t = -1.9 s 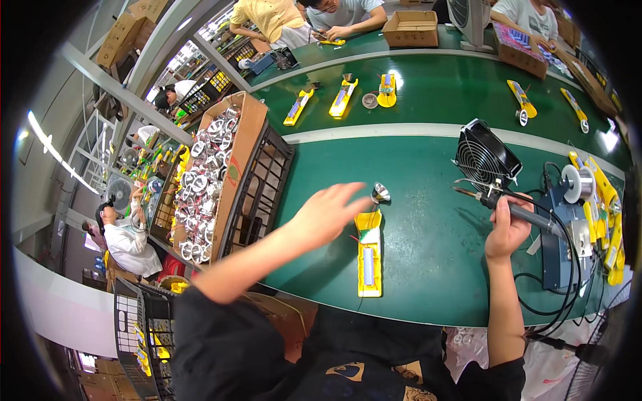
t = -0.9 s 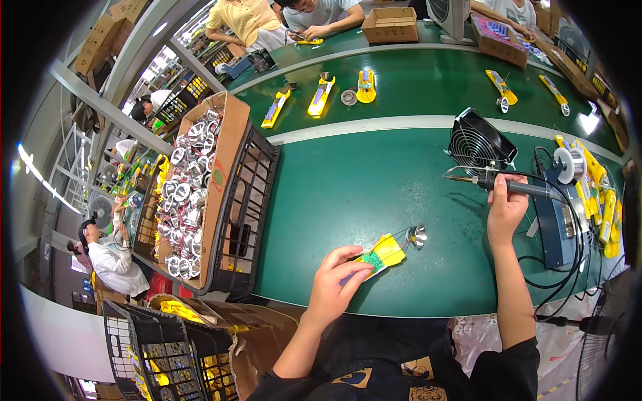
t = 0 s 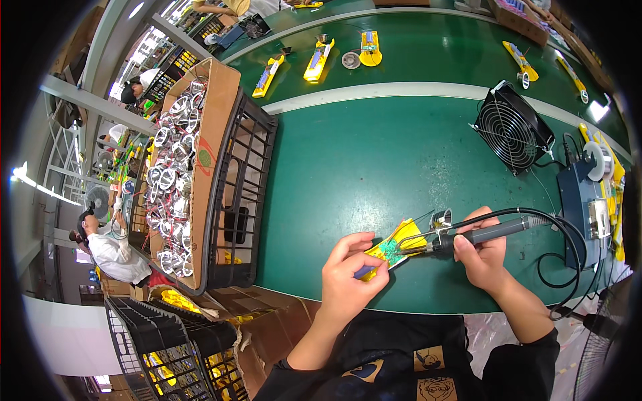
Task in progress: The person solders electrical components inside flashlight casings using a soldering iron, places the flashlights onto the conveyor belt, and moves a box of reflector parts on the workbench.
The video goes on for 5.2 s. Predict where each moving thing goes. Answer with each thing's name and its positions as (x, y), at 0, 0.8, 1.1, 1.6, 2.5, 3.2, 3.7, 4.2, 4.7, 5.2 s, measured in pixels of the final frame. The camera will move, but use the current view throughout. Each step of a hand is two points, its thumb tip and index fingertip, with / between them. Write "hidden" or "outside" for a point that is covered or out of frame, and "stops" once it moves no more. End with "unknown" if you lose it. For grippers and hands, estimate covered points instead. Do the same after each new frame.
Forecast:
grey soldering iron: (478, 236) (472, 236) (471, 237) (489, 221) (508, 209) (505, 214) (487, 242) (483, 246) stops
yellow flashlight casing with reflector: (387, 252) (387, 251) (387, 251) (387, 257) (387, 267) (393, 264) stops
right hand: (456, 241)/(463, 233) (448, 242)/(455, 234) (449, 242)/(455, 234) (473, 221)/(479, 214) (505, 202)/(506, 194) (508, 207)/(508, 200) (482, 241)/(486, 230) (473, 250)/(479, 238) stops

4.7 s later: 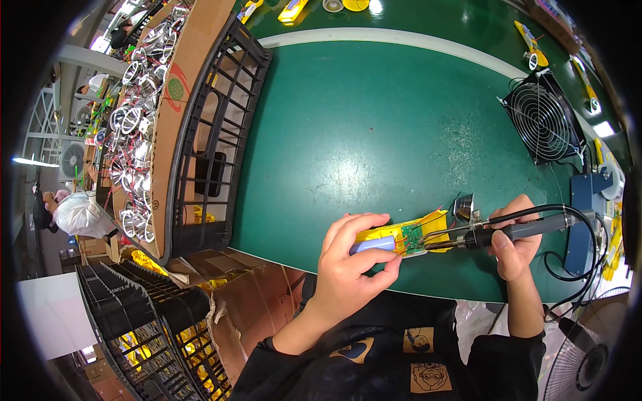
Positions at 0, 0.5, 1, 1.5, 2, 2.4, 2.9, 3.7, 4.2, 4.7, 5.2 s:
grey soldering iron: (502, 235) (504, 235) (501, 236) (509, 233) (525, 224) (538, 204) (553, 198) (541, 191) (544, 191) (560, 172) (558, 165)
yellow flashlight casing with reflector: (399, 238) (400, 238) (400, 238) (400, 237) (404, 242) (398, 241) (375, 180) outside stops
yellow flashlight casing with reflector: (355, 3) (355, 3) (355, 3) (355, 3) (355, 3) (355, 3) (355, 3) (355, 3) outside (389, 91) (383, 176)
left hand: (389, 259)/(391, 254) (389, 260)/(391, 256) (391, 261)/(390, 256) (391, 258)/(389, 253) (391, 258)/(394, 252) (386, 255)/(386, 250) (358, 205)/(343, 179) outside (335, 11)/outside (352, 81)/(376, 67) (373, 161)/(393, 138)
right hand: (493, 236)/(501, 226) (495, 236)/(502, 225) (493, 237)/(498, 225) (502, 234)/(509, 220) (524, 221)/(524, 210) (539, 196)/(537, 191) (554, 188)/(551, 186) (548, 189)/(544, 188) (543, 183)/(541, 180) (564, 164)/(559, 165) (564, 156)/(559, 155)

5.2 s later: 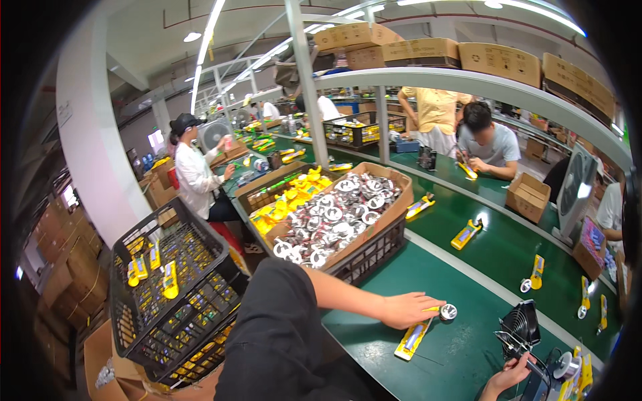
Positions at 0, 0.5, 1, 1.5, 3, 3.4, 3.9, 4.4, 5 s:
grey soldering iron: (523, 360) (527, 359) (524, 356) (516, 360) (474, 370) (472, 370) (472, 369) (472, 370) (486, 364)
yellow flashlight casing with reflector: (415, 335) (423, 324) (420, 367) (411, 367) stops
left hand: (416, 324)/(432, 317) (419, 343)/(416, 323) (403, 364)/(425, 355) (407, 372)/(415, 369) (410, 369)/(409, 367) (411, 369)/(411, 367) (410, 369)/(410, 367) (410, 369)/(410, 367) (405, 364)/(407, 361)
right hand: (529, 353)/(526, 354) (531, 354)/(530, 351) (527, 350)/(524, 352) (517, 350)/(517, 354) (465, 369)/(470, 368) (462, 370)/(469, 368) (461, 369)/(468, 368) (463, 369)/(470, 367) (484, 361)/(487, 360)

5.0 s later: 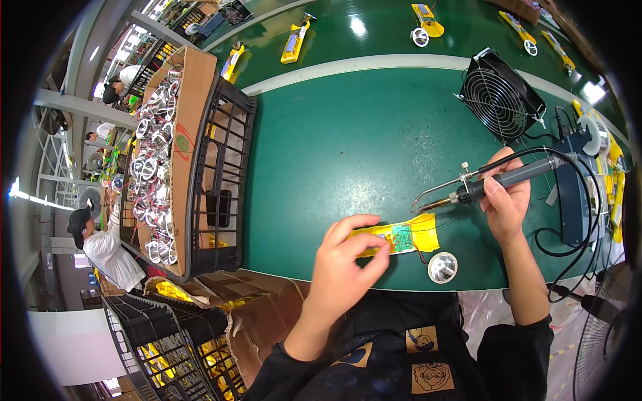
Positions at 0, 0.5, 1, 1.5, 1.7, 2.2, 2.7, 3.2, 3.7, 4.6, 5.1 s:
grey soldering iron: (495, 182) (496, 178) (494, 177) (496, 175) (494, 177) (486, 196) (474, 207) (474, 209) (473, 211) (491, 191) (505, 162)
left hand: (376, 248)/(375, 242) (340, 289)/(341, 284) (344, 298)/(345, 285) (365, 260)/(354, 251) (372, 259)/(368, 252) (378, 257)/(376, 252) (382, 255)/(380, 250) (381, 252)/(379, 249) (379, 251)/(378, 248) (381, 251)/(378, 246) (376, 257)/(368, 228)
right hand: (488, 180)/(490, 173) (493, 176)/(493, 166) (491, 174)/(491, 164) (491, 171)/(491, 162) (491, 173)/(491, 164) (481, 197)/(483, 187) (465, 213)/(478, 195) (465, 216)/(474, 202) (465, 216)/(470, 208) (482, 191)/(484, 181) (503, 154)/(505, 153)

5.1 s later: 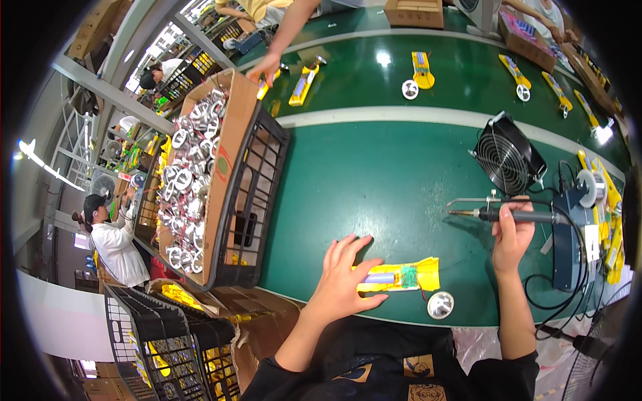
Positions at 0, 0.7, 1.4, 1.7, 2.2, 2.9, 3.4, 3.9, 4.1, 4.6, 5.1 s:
grey soldering iron: (505, 216) (507, 227) (513, 219) (519, 212) (525, 209) (531, 207) (512, 198) (506, 220) (494, 240) (478, 255) (474, 257)
yellow flashlight casing with reflector: (395, 277) (342, 64) (315, 86) stops
yellow flashlight casing with reflector: (422, 70) (422, 70) (410, 63) (417, 91) (378, 250) (397, 262) (405, 285) stops
left hand: (383, 291)/(379, 265) (344, 85)/(328, 89) (417, 78)/(411, 73) (394, 97)/(400, 85) (371, 245)/(387, 254) (381, 282)/(381, 253) (399, 287)/(401, 280) (401, 290)/(402, 285) (398, 293)/(399, 288) stops
right hand: (504, 209)/(506, 208) (498, 224)/(502, 221) (504, 213)/(509, 213) (508, 205)/(512, 206) (514, 199)/(512, 203) (531, 196)/(529, 199) (502, 188)/(506, 190) (503, 213)/(505, 208) (484, 243)/(486, 236) (465, 263)/(468, 257) (460, 264)/(466, 257)

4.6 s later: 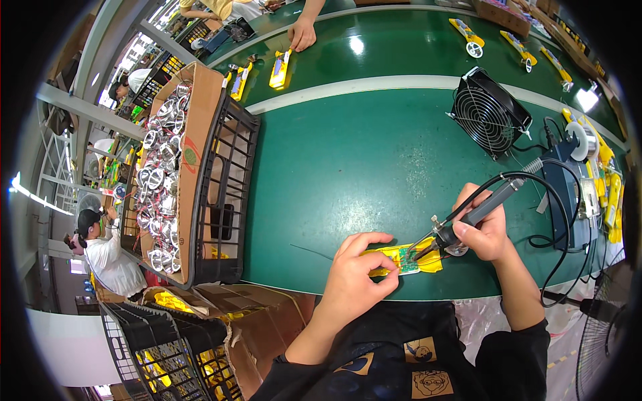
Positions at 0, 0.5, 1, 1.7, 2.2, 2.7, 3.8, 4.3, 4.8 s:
grey soldering iron: (471, 218) (467, 220) (468, 219) (491, 184) (491, 180) (477, 202) (466, 214) (465, 215) (470, 210)
right hand: (458, 227)/(460, 221) (452, 229)/(458, 222) (454, 228)/(458, 220) (487, 181)/(486, 172) (487, 175)/(486, 169) (469, 206)/(474, 200) (456, 222)/(467, 215) (455, 224)/(461, 219) (460, 221)/(463, 213)

